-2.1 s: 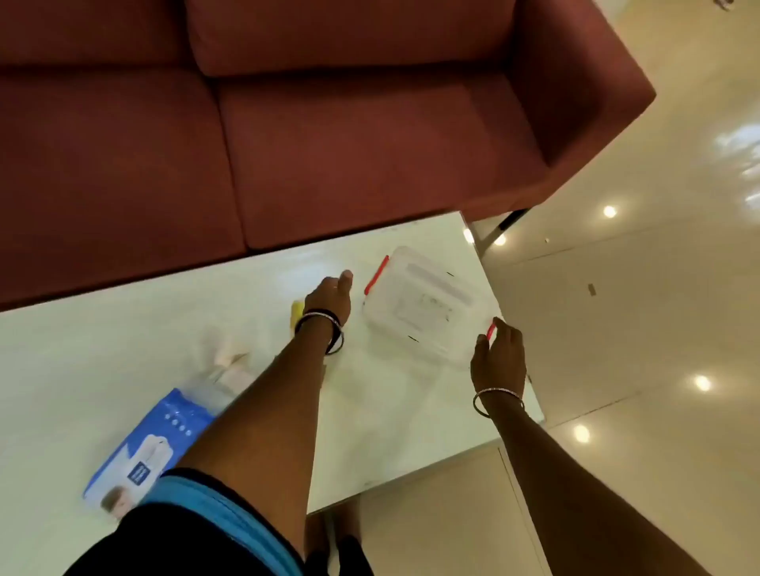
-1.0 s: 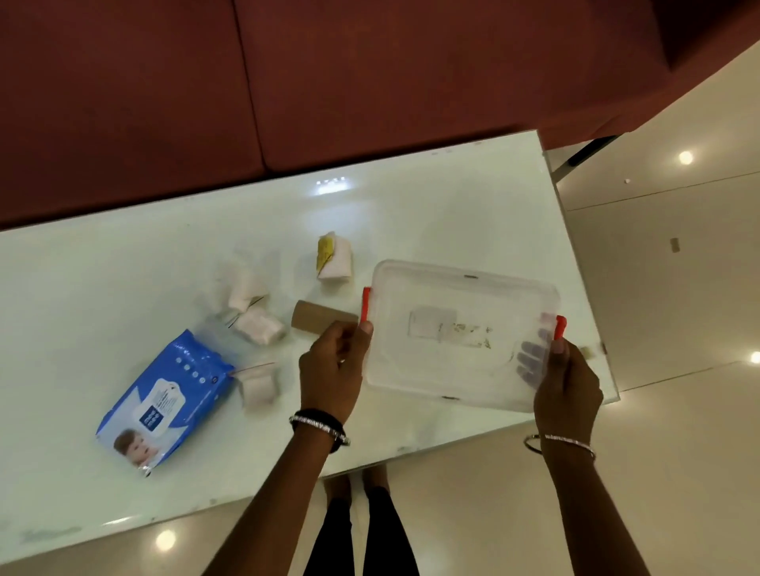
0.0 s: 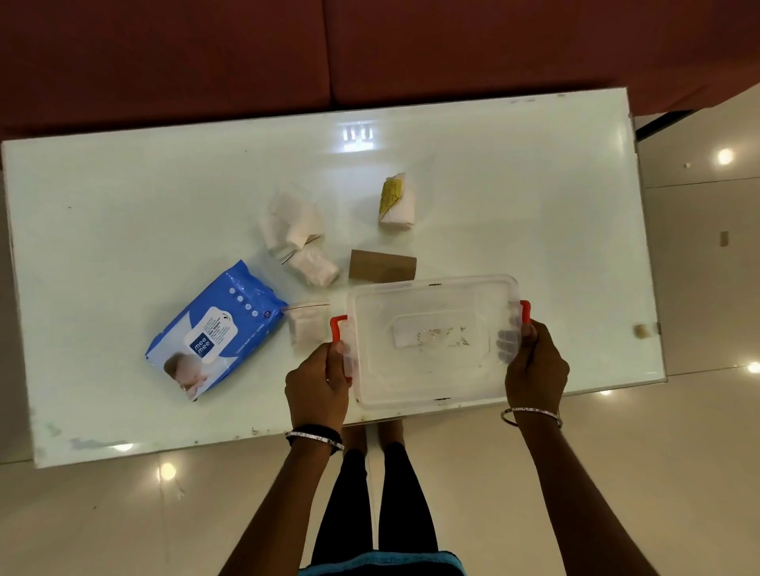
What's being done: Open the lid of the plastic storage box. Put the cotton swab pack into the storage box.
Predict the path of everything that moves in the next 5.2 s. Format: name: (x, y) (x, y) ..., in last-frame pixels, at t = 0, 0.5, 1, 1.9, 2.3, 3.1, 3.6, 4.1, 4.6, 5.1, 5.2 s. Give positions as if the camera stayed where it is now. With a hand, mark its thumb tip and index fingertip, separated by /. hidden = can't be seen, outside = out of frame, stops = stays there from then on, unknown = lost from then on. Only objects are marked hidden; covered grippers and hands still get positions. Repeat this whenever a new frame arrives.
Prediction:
clear plastic box lid: (436, 340) (436, 341) (432, 346) (430, 344) (575, 369) (556, 241) (551, 234) stops
small zip bag of cotton: (309, 325) (309, 325) (309, 325) (309, 325) (309, 325) (309, 325) (309, 325) (309, 325) (308, 321) (274, 335) (269, 334)
left hand: (338, 344)/(343, 355) (333, 342)/(345, 343) (336, 344)/(350, 344) (336, 340)/(348, 345) (337, 343)/(348, 338) (338, 349)/(340, 322) (338, 349)/(343, 330) (287, 339)/(281, 336) (312, 320)/(295, 327) (278, 335)/(267, 337) (273, 336)/(266, 336)
right hand: (535, 329)/(523, 325) (525, 330)/(510, 344) (389, 330)/(393, 304) (332, 389)/(342, 317) (545, 411)/(584, 332) (576, 321)/(585, 315) (584, 326)/(564, 306) (374, 249)/(365, 238) (337, 241)/(336, 237) (302, 274)/(324, 252) (301, 276)/(326, 256)

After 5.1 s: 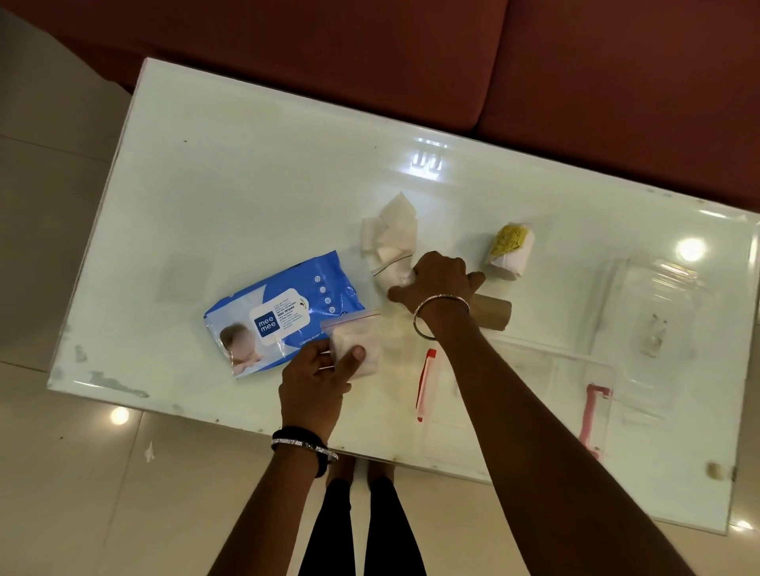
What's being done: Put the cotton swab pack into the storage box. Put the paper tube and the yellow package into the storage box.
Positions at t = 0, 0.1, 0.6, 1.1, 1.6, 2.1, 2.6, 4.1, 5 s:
small zip bag of cotton: (355, 344) (350, 342) (383, 361) (422, 375) (441, 377) (519, 399) (493, 376) stops
small zip bag of cotton: (398, 276) (401, 277) (516, 376) (458, 360) (471, 373) (458, 365) stops
brown paper tube: (481, 310) (481, 310) (481, 310) (481, 310) (481, 310) (481, 310) (481, 310) (471, 304) (473, 354)
yellow and white package: (511, 249) (511, 249) (511, 249) (511, 249) (511, 249) (511, 249) (511, 249) (508, 243) (541, 394)
left hand: (361, 347)/(345, 343) (356, 345)/(343, 341) (385, 365)/(378, 358) (414, 377)/(417, 361) (439, 374)/(422, 364) (473, 400)/(464, 366) (443, 400)/(446, 348) (463, 324)/(453, 293) (472, 382)/(445, 355)
right hand: (392, 289)/(420, 273) (394, 291)/(423, 279) (496, 388)/(501, 378) (441, 360)/(463, 362) (476, 360)/(488, 362) (518, 390)/(522, 393) (497, 356)/(502, 367) (492, 246)/(515, 253) (529, 396)/(550, 396)

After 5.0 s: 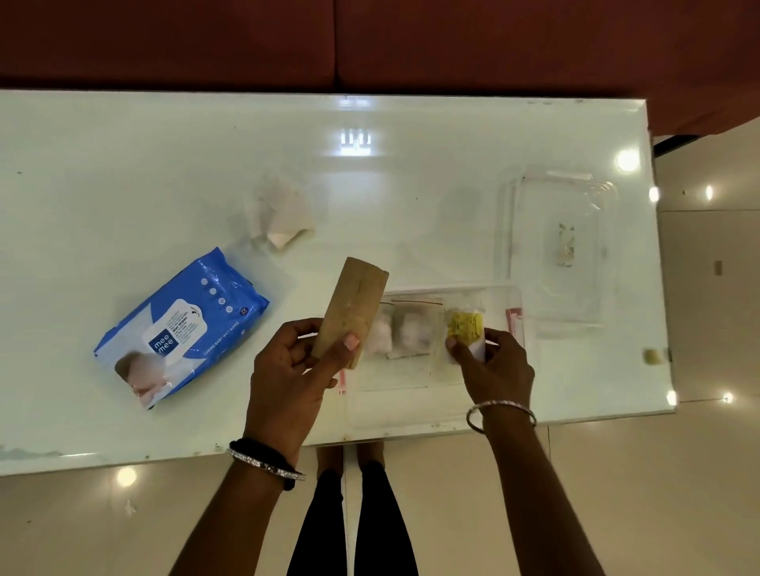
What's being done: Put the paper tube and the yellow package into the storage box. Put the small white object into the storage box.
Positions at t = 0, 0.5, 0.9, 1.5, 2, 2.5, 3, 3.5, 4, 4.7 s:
brown paper tube: (351, 311) (372, 357) (403, 383) (397, 371) stops
yellow and white package: (465, 333) (456, 319) (455, 311) stops
white gauze bandage roll: (280, 214) (280, 214) (280, 214) (280, 214) (280, 214) (280, 214) (275, 202) (296, 222) (332, 251) (351, 215)
left hand: (352, 340)/(331, 321) (369, 370)/(349, 343) (404, 402)/(370, 361) (353, 377)/(331, 344) (339, 350)/(328, 340) (254, 243)/(259, 240) (288, 231)/(265, 214) (297, 231)/(304, 238) (258, 254)/(260, 240) (297, 354)/(293, 313)
right hand: (448, 338)/(473, 332) (454, 330)/(483, 317) (444, 368)/(431, 356) (417, 360)/(422, 368) (423, 336)/(434, 356) (322, 224)/(323, 226) (299, 236)/(294, 217) (306, 230)/(314, 221) (338, 256)/(316, 234) (347, 230)/(351, 201)

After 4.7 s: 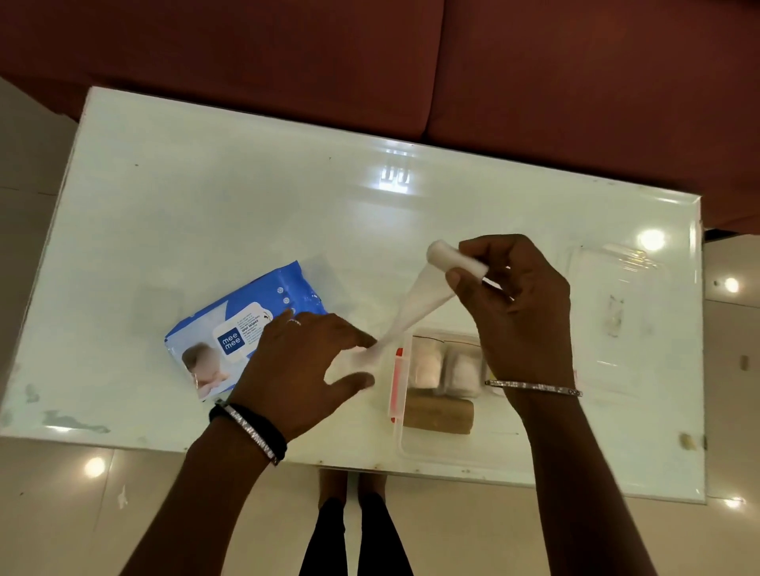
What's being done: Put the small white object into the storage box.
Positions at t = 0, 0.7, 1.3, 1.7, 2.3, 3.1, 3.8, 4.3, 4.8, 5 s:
white gauze bandage roll: (456, 260) (391, 280) (377, 283) (386, 295) (394, 308) (400, 324) (402, 336) (405, 340) (410, 348) (411, 353)
left hand: (381, 375)/(376, 337) (377, 271)/(385, 258) (367, 293)/(365, 259) (372, 301)/(375, 276) (376, 312)/(384, 294) (387, 338)/(391, 308) (398, 352)/(395, 316) (402, 353)/(403, 322) (403, 353)/(405, 328) (406, 363)/(406, 329)
right hand: (456, 273)/(465, 249) (388, 297)/(399, 266) (389, 292)/(393, 263) (400, 311)/(398, 271) (405, 321)/(403, 288) (413, 322)/(408, 305) (416, 340)/(409, 322) (428, 338)/(415, 319) (430, 348)/(418, 320) (431, 350)/(416, 338)

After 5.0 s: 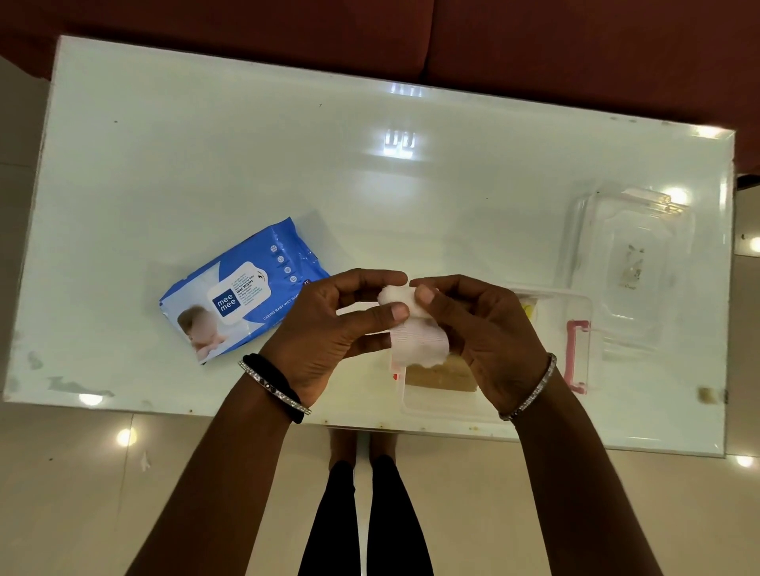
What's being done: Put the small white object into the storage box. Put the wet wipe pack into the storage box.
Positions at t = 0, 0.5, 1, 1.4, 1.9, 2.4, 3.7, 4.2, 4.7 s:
white gauze bandage roll: (408, 302) (418, 316) (447, 334) (475, 346) (528, 372) (495, 365) hidden hidden hidden
blue wet wipe pack: (240, 290) (240, 290) (240, 290) (240, 290) (240, 290) (240, 290) (254, 291) (321, 286) (496, 329)
left hand: (401, 310)/(403, 277) (409, 328)/(413, 295) (437, 336)/(437, 313) (473, 353)/(467, 322) (431, 342)/(434, 322) (419, 352)/(425, 320) (189, 326)/(189, 329) (214, 308)/(224, 312) (408, 316)/(398, 292)
right hand: (429, 296)/(414, 286) (447, 304)/(423, 291) (468, 322)/(455, 304) (488, 370)/(488, 347) (513, 375)/(523, 359) (482, 372)/(501, 375) (304, 248)/(313, 258) (401, 256)/(393, 270) (583, 338)/(575, 327)

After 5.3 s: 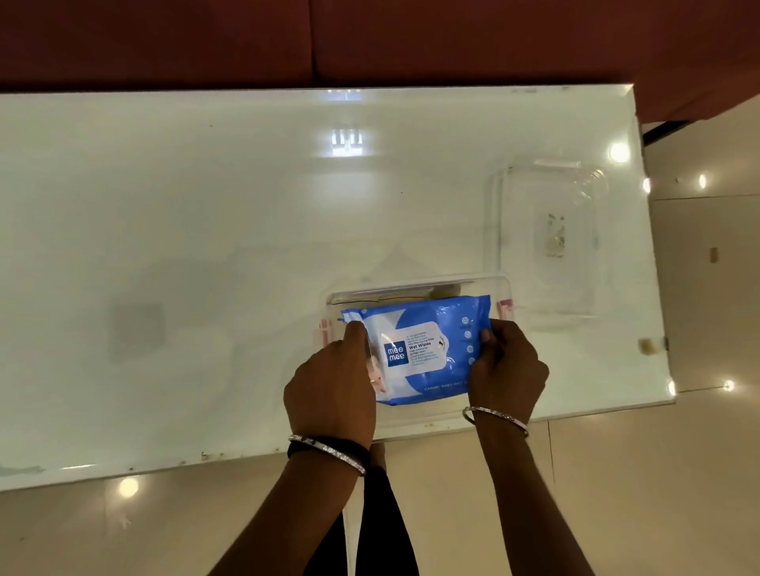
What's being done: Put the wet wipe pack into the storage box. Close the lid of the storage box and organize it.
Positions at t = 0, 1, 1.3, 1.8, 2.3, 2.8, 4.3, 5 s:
clear plastic box lid: (555, 236) (555, 236) (555, 236) (555, 236) (550, 241) (580, 210) (427, 348) (426, 345)
left hand: (365, 348)/(357, 324) (408, 368)/(416, 309) (405, 366)/(415, 307) (456, 272)/(475, 268) (531, 178)/(540, 146) (558, 104)/(532, 122) (320, 355)/(310, 324) (317, 353)/(313, 341)
right hand: (495, 335)/(486, 327) (429, 361)/(440, 307) (426, 359)/(439, 300) (578, 313)/(567, 306) (562, 317)/(572, 323) (667, 300)/(627, 297) (526, 346)/(530, 326) (510, 349)/(493, 329)

